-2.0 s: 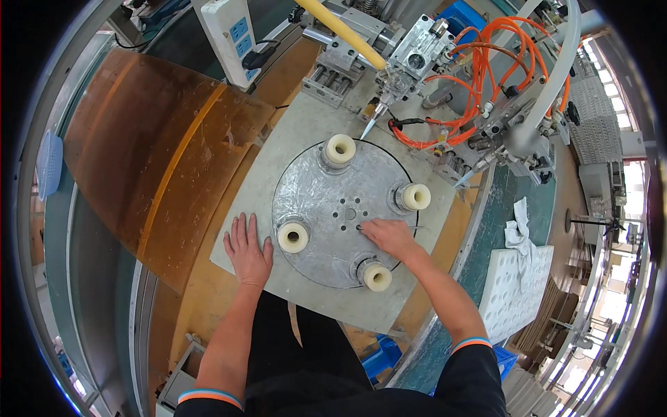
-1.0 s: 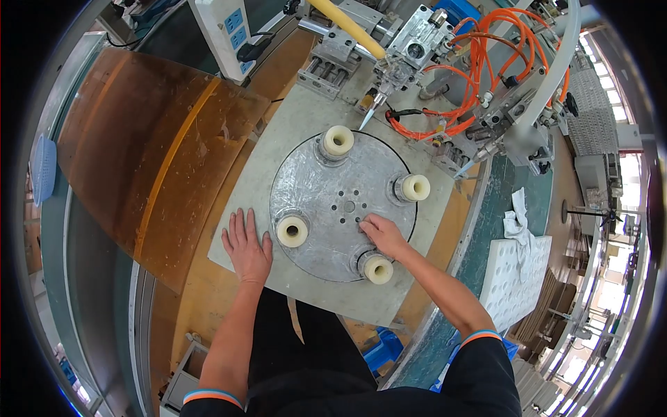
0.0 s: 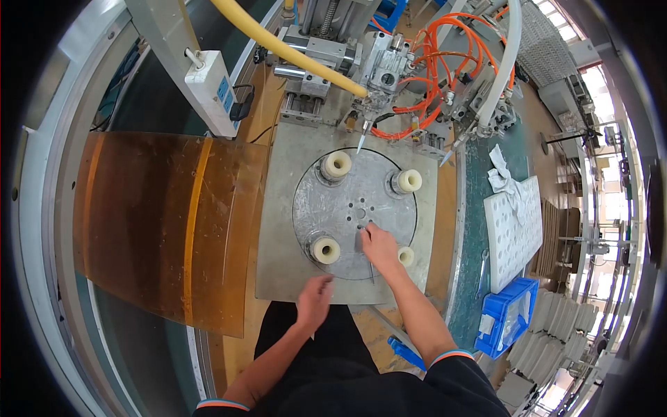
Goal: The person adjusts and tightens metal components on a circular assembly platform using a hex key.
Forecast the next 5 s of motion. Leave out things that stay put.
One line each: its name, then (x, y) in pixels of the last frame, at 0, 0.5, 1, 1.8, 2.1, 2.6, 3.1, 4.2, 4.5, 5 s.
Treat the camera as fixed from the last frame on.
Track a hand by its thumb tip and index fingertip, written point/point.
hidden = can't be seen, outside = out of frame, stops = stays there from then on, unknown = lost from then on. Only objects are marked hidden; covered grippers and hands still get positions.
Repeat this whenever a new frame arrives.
metal hex key: (370, 255) (367, 254) (364, 254) (351, 251) (349, 246) (356, 253) (355, 253) (323, 221) stops
left hand: (328, 287)/(324, 273) (369, 273)/(366, 271) (366, 273)/(362, 276) (345, 270)/(343, 279) (337, 267)/(337, 273) (352, 275)/(355, 280) (355, 277)/(358, 280) (298, 224)/(298, 225) stops
right hand: (364, 232)/(368, 234) (362, 231)/(366, 238) (359, 228)/(361, 239) (370, 214)/(368, 228) (368, 216)/(368, 228) (357, 227)/(362, 238) (360, 229)/(361, 239) (355, 218)/(359, 217) (352, 220)/(352, 214) (351, 221)/(352, 218)

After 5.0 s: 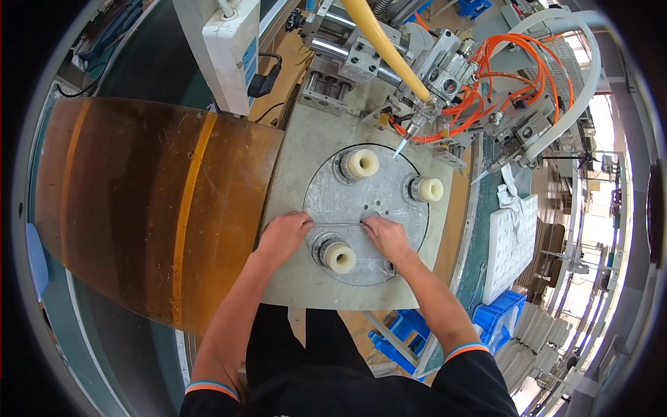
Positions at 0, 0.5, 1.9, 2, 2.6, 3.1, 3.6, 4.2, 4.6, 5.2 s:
metal hex key: (336, 224) (335, 232) (338, 211) (338, 213) (394, 256) (381, 181) (369, 188) (368, 185) (372, 178) (384, 191)
left hand: (310, 225)/(307, 223) (308, 243)/(303, 242) (315, 205)/(302, 199) (315, 208)/(303, 203) (318, 224)/(318, 213) (386, 253)/(387, 247) (374, 241)/(375, 236) (374, 208)/(366, 206) stops
right hand: (367, 226)/(369, 223) (370, 226)/(371, 227) (365, 224)/(368, 219) (364, 224)/(367, 220) (388, 247)/(391, 248) (376, 198)/(374, 204) (368, 199)/(369, 204) (373, 194)/(376, 195) (391, 167)/(382, 159) (404, 184)/(399, 179)

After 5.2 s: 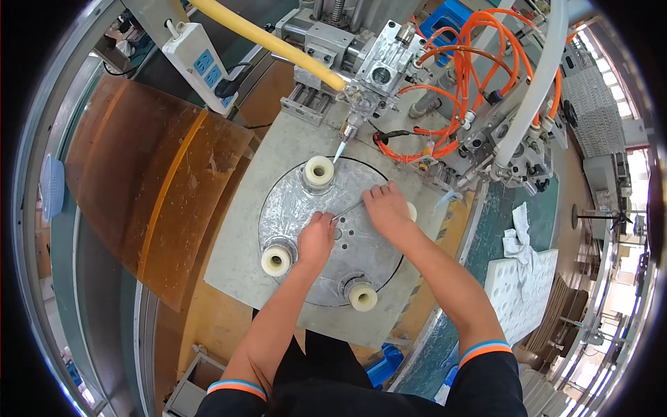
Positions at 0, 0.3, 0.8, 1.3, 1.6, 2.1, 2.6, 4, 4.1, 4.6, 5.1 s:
metal hex key: (349, 207) (356, 211) (337, 217) (316, 217) (354, 221) (348, 221) (349, 231) (373, 228) (372, 228) (368, 226) (361, 236)
left hand: (334, 222)/(330, 219) (352, 234)/(345, 220) (341, 249)/(343, 245) (330, 260)/(334, 255) (326, 266)/(329, 260) (324, 265)/(328, 262) (325, 265)/(328, 261) (324, 265)/(327, 262) stops
right hand: (373, 204)/(370, 198) (373, 211)/(371, 206) (337, 221)/(342, 217) (314, 225)/(317, 219) (333, 229)/(336, 225) (331, 224)/(335, 222) (327, 225)/(334, 226) (346, 227)/(351, 225) stops

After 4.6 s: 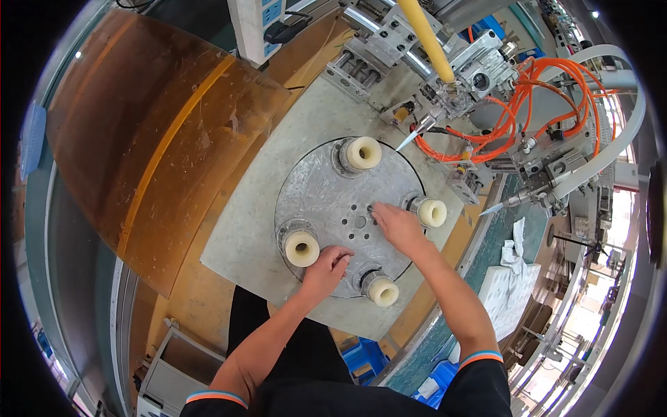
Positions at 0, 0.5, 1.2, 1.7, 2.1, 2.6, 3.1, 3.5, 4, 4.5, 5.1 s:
metal hex key: (398, 219) (390, 228) (384, 229) (407, 228) (402, 222) (395, 225) (385, 228) (382, 229) (393, 236) (411, 235) (402, 235)
left hand: (347, 258)/(350, 254) (345, 260)/(348, 257) (344, 258)/(347, 254) (338, 268)/(342, 262) (337, 268)/(341, 262) (336, 272)/(340, 266) (336, 273)/(341, 267) (336, 273)/(340, 267) (366, 236)/(373, 213) (354, 261)/(364, 234) (349, 280)/(357, 263)
right hand: (376, 215)/(379, 213) (371, 214)/(378, 215) (371, 210)/(375, 216) (379, 215)/(381, 207) (375, 214)/(377, 208) (371, 212)/(379, 216) (369, 211)/(375, 216) (369, 210)/(374, 216) (396, 241)/(397, 243) (382, 231)/(387, 230) (377, 228)/(384, 230)

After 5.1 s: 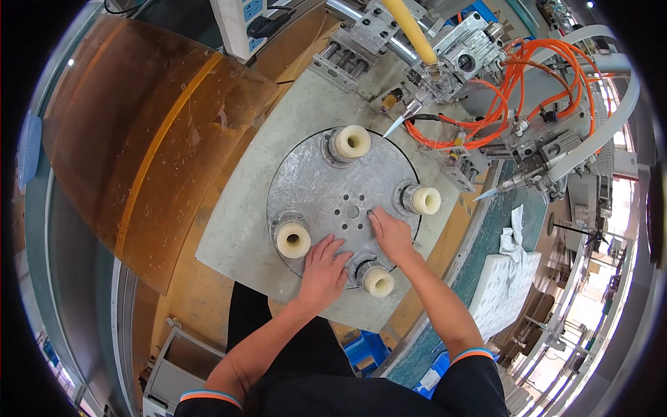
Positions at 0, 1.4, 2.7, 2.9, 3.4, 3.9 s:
metal hex key: (396, 224) (396, 233) (387, 240) (386, 239) (380, 254) (351, 255)
left hand: (343, 271)/(350, 254) (329, 274)/(338, 260) (330, 277)/(338, 268) (298, 285)/(308, 277) (238, 229)/(244, 210) (250, 236)/(259, 215)
right hand: (370, 218)/(378, 219) (364, 233)/(372, 231) (363, 232)/(368, 236) (366, 233)/(370, 233) (372, 250)/(377, 248) (348, 234)/(352, 240)

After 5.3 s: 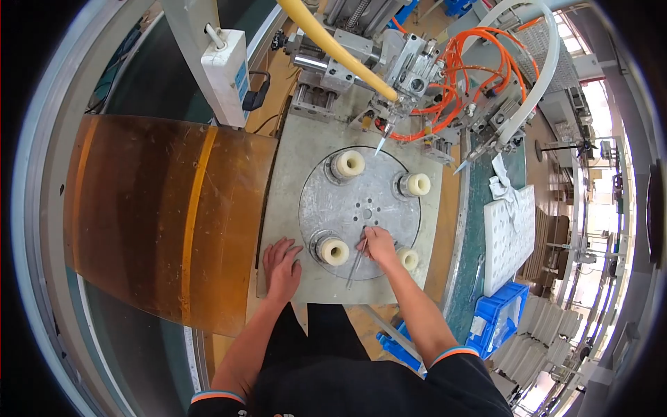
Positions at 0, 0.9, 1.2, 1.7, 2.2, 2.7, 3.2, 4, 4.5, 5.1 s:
metal hex key: (355, 263) (354, 238) (369, 218) (337, 221) (339, 225) (337, 224) (335, 217) (335, 210) (337, 211) (349, 206)
left hand: (296, 262)/(300, 248) (331, 224)/(331, 218) (364, 228)/(357, 225) (321, 224)/(320, 224) (327, 228)/(325, 228) (329, 228)/(323, 227) (326, 218)/(319, 215) (325, 210)/(319, 202) (327, 210)/(320, 203) (337, 210)/(333, 207)
right hand: (368, 228)/(364, 239) (362, 215)/(356, 224) (381, 195)/(372, 203) (364, 221)/(364, 212) (361, 225)/(361, 219) (361, 223)/(362, 219) (362, 220)/(361, 219) (362, 222)/(361, 220) (362, 221)/(361, 218) (371, 207)/(371, 203)

